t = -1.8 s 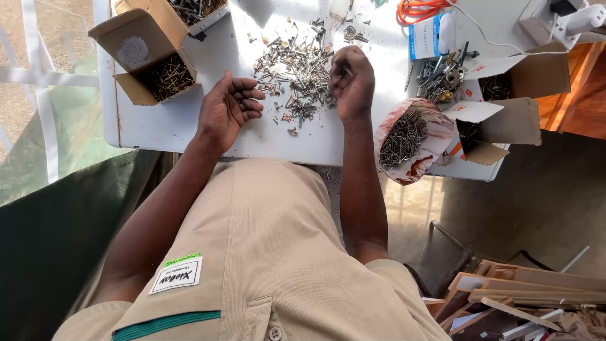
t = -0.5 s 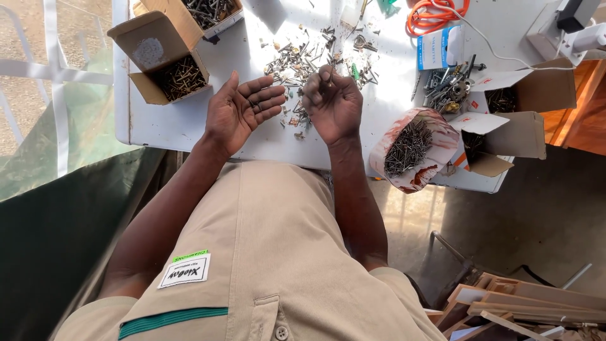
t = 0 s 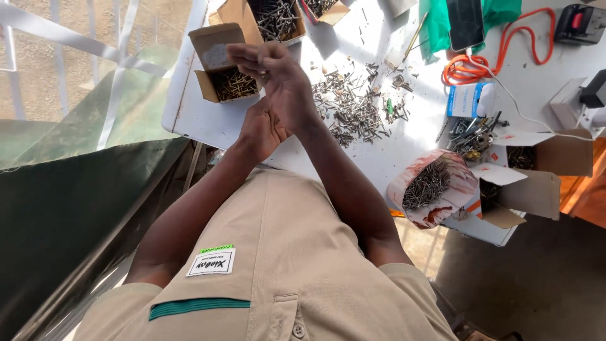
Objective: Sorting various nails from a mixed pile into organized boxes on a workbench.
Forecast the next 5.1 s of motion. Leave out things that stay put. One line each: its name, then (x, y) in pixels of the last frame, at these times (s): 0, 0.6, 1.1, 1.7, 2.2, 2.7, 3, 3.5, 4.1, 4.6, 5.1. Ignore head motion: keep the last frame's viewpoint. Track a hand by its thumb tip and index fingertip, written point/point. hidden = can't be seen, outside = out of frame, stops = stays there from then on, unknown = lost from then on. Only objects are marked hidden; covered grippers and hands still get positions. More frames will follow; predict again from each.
small bunch of short screws: hidden hidden hidden (302, 112) (301, 113) (296, 115) (288, 112) (293, 117) (304, 120) (301, 118) (298, 116)
long brass screw: (264, 72) (314, 74) hidden hidden hidden hidden hidden hidden hidden hidden hidden
left hand: (278, 101)/(288, 96) (294, 111)/(299, 106) (306, 113)/(317, 96) (304, 97)/(312, 97) (293, 90)/(317, 90) (277, 83)/(314, 92) (267, 81)/(306, 89) (268, 84)/(309, 92) (294, 88)/(320, 104) (304, 125)/(319, 106) (290, 117)/(304, 105)
right hand: (265, 63)/(261, 65) (316, 76)/(310, 79) (388, 122)/(392, 119) (498, 195)/(502, 193) (404, 127)/(411, 120) (370, 105)/(374, 94) (337, 118)/(342, 110) (354, 111)/(359, 106) (407, 131)/(407, 130) (463, 147)/(470, 143) (403, 127)/(407, 122)

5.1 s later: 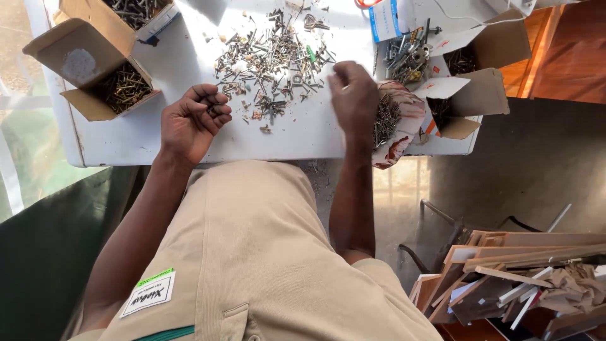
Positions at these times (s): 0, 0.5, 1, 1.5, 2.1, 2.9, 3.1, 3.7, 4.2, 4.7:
handful of dark screws: hidden hidden (327, 94) hidden hidden (299, 88) (296, 89) hidden hidden hidden
left hand: (203, 110)/(214, 90) (207, 107)/(219, 92) (183, 85)/(224, 79) (175, 84)/(219, 79) (177, 86)/(219, 82) (180, 84)/(223, 84) (181, 85)/(223, 84) (176, 86)/(220, 84) stops
right hand: (330, 76)/(332, 69) (302, 84)/(305, 84) (328, 86)/(323, 73) (296, 75)/(295, 68) (275, 107)/(275, 98) (306, 79)/(293, 68) (306, 79)/(287, 69) (257, 102)/(263, 102) (269, 105)/(275, 103) (287, 99)/(287, 92)

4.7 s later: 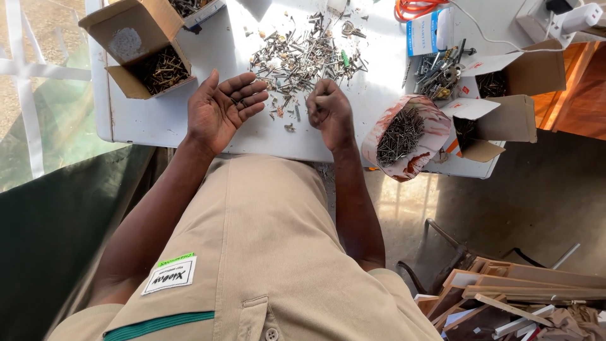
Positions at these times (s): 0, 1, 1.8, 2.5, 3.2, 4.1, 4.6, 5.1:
right hand: (317, 98)/(317, 92) (282, 102)/(289, 97) (304, 95)/(320, 98) (285, 92)/(290, 90) (272, 89)/(273, 89) (266, 62)/(268, 59) (270, 57)/(272, 59) (275, 65)/(274, 66)

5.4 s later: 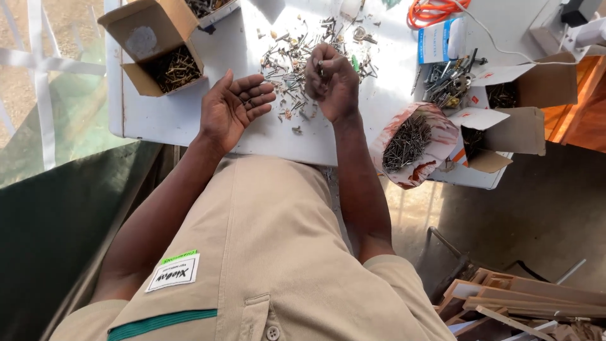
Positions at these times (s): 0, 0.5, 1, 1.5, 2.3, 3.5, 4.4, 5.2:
handful of dark screws: (322, 76) (317, 79) (312, 81) hidden hidden (317, 81) hidden (344, 87)
right hand: (322, 65)/(319, 66) (269, 62)/(273, 61) (302, 58)/(301, 69) (291, 69)/(282, 67) (289, 71)/(288, 73) (308, 59)/(309, 57) (294, 61)/(305, 52) (341, 64)/(337, 61)

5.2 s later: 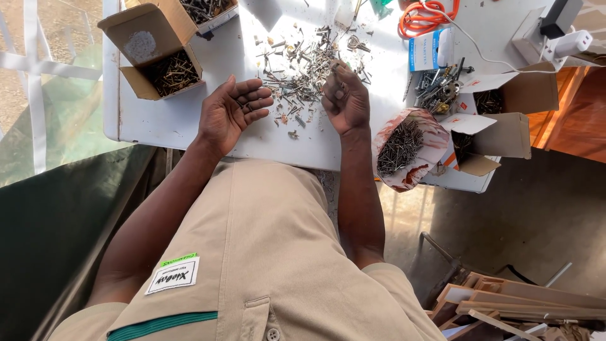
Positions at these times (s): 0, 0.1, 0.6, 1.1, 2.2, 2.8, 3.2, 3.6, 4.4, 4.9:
small bunch of short screws: (243, 105) (244, 105) (245, 106) hidden hidden hidden hidden hidden (264, 74) hidden
handful of dark screws: (341, 93) (341, 93) (339, 90) (329, 95) (305, 107) (303, 109) (303, 109) (310, 108) (310, 109) (293, 60)
left hand: (233, 78)/(261, 84) (233, 77)/(262, 84) (232, 77)/(261, 83) (254, 79)/(272, 90) (289, 87)/(304, 85) (292, 97)/(287, 94) (282, 94)/(284, 90) (292, 89)/(287, 89) (219, 33)/(277, 35) (293, 93)/(305, 77)
right hand: (338, 70)/(335, 67) (347, 74)/(341, 77) (342, 79)/(335, 72) (353, 80)/(331, 54) (334, 80)/(296, 66) (330, 83)/(294, 68) (333, 85)/(296, 65) (338, 83)/(305, 64) (330, 86)/(305, 80) (275, 51)/(264, 49)

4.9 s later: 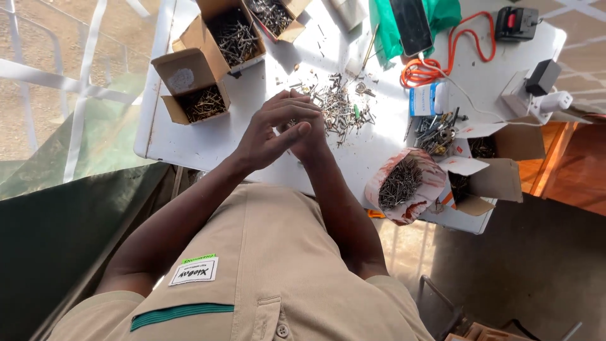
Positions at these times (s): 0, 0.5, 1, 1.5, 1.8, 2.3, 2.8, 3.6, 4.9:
handful of dark screws: (309, 99) (296, 43) (324, 103) (318, 100) (316, 103) (315, 106) (316, 107) (320, 109) (265, 6)
left hand: (310, 126)/(320, 113) (261, 5)/(260, 9) outside/(254, 1) outside outside outside outside (262, 4)/(256, 2) (214, 93)/(218, 82)
right hand: (294, 91)/(284, 88) (300, 11)/(287, 24) (331, 80)/(321, 87) (321, 74)/(312, 84) (320, 79)/(311, 88) (321, 83)/(312, 93) (320, 84)/(312, 93) (324, 89)/(315, 98) (265, 16)/(263, 2)

